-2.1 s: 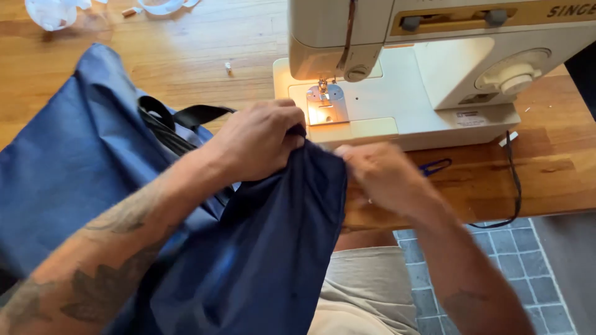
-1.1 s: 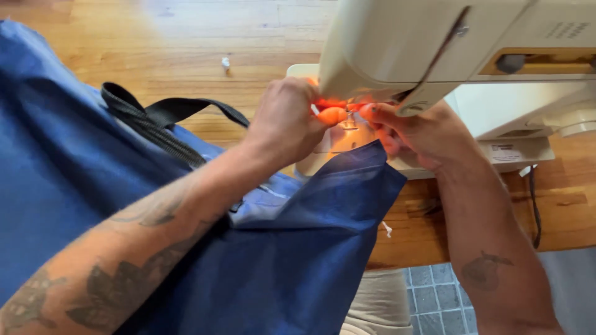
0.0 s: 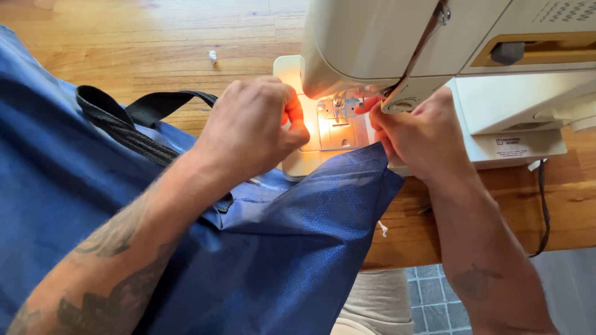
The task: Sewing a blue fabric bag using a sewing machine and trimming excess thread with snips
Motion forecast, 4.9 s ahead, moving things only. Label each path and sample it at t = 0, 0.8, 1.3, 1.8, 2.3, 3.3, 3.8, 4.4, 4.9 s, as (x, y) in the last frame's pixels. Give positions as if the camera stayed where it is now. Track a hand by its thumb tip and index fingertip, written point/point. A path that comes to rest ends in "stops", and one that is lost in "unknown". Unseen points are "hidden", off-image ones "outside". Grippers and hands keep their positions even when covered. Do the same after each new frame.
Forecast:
blue fabric bag with black handles: (168, 214) (168, 214) (168, 214) (168, 214) (168, 214) (179, 220) (173, 234) (169, 227) (175, 215)
left hand: (301, 122)/(289, 126) (308, 119)/(310, 99) (295, 90)/(292, 92) (332, 111)/(309, 98) (288, 91)/(290, 99) (359, 183)/(339, 171) (359, 189)/(339, 184) (363, 174)/(367, 176) (358, 164)/(356, 151)
right hand: (378, 115)/(380, 142) (334, 156)/(329, 105) (335, 157)/(308, 116) (371, 151)/(336, 150) (392, 123)/(360, 119) (393, 218)/(395, 204) (397, 221)/(387, 207) (374, 192)/(370, 188) (377, 179)/(370, 169)

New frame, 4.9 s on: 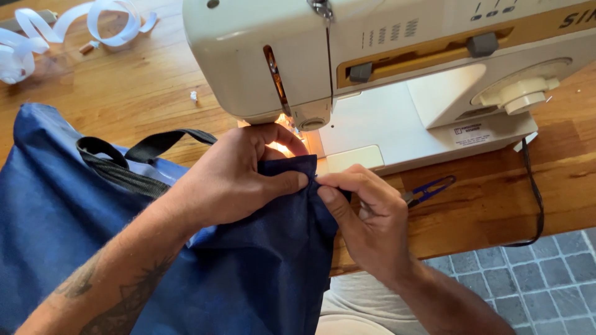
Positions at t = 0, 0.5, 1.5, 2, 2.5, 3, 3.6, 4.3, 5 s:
blue fabric bag with black handles: (154, 242) (154, 251) (153, 260) (138, 291) (194, 277) (181, 256) (170, 247) (167, 238) (163, 248)
left hand: (306, 178)/(306, 166) (306, 199)/(290, 167) (299, 193)/(292, 161) (279, 212)/(268, 181) (300, 175)/(257, 156) (294, 149)/(280, 130) (282, 150)/(255, 122) (288, 155)/(289, 132) (286, 176)/(275, 138)
right hand: (323, 189)/(317, 181) (319, 193)/(321, 189) (304, 185)/(309, 186) (315, 211)/(304, 190) (329, 174)/(334, 149) (310, 182)/(285, 156) (296, 181)/(279, 150) (300, 176)/(285, 157) (312, 177)/(307, 165)

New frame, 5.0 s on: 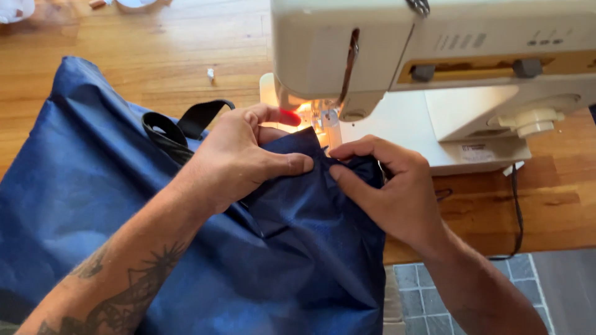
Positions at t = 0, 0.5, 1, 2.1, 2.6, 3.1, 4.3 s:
blue fabric bag with black handles: (177, 219) (182, 240) (183, 244) (182, 238) (173, 233) (170, 236) (163, 242)
left hand: (312, 164)/(301, 127) (341, 175)/(337, 150) (346, 181)/(329, 152) (342, 207)/(334, 155) (343, 195)/(334, 134) (349, 200)/(340, 138) (253, 159)/(247, 164)
right hand: (335, 168)/(333, 157) (367, 169)/(361, 145) (359, 182)/(362, 171) (361, 212)/(362, 197) (358, 177)/(361, 182) (353, 180)/(361, 174) (335, 161)/(338, 162)

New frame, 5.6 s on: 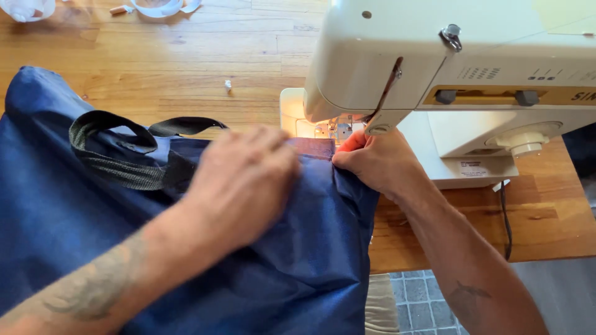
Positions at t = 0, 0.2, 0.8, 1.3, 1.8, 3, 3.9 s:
blue fabric bag with black handles: (158, 223) (160, 221) (160, 221) (166, 212) (171, 205) (177, 199) (176, 198)
left hand: (288, 163)/(287, 154) (321, 178)/(327, 148) (317, 186)/(327, 151) (312, 187)/(331, 148) (317, 186)/(332, 149) (316, 189)/(333, 144) (315, 193)/(331, 154)
right hand: (338, 163)/(344, 165) (337, 160)/(346, 165) (335, 156)/(339, 156) (349, 180)/(332, 152) (352, 180)/(336, 154) (357, 184)/(338, 157) (363, 181)/(334, 151)

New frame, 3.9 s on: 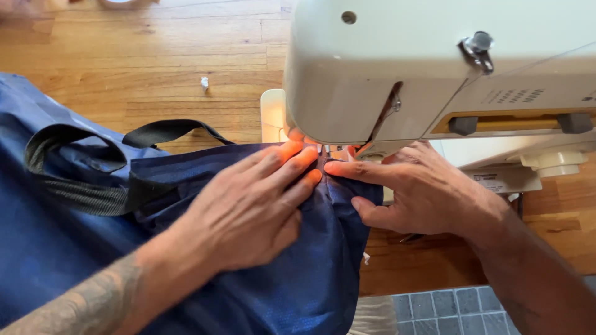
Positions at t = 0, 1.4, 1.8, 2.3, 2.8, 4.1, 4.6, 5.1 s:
right hand: (359, 197)/(324, 164) (379, 166)/(384, 163) (378, 150)/(381, 146) (378, 147)/(380, 139) (347, 215)/(334, 175) (340, 228)/(328, 174) (327, 223)/(325, 171) (305, 226)/(324, 170)

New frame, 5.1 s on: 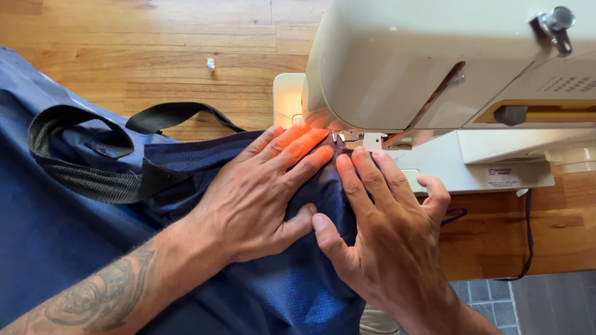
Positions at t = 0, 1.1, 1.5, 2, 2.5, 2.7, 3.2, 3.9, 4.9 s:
left hand: (313, 211)/(333, 152) (317, 202)/(333, 143) (316, 203)/(335, 144) (313, 205)/(334, 146) (312, 206)/(335, 144) (313, 204)/(334, 144) (306, 204)/(335, 159) (308, 202)/(351, 152) (312, 202)/(343, 153)
right hand: (318, 218)/(339, 160) (321, 205)/(344, 151) (324, 207)/(341, 151) (320, 226)/(342, 161) (312, 236)/(344, 159) (323, 247)/(342, 160) (349, 249)/(347, 161) (350, 251)/(347, 152) (362, 233)/(353, 150)

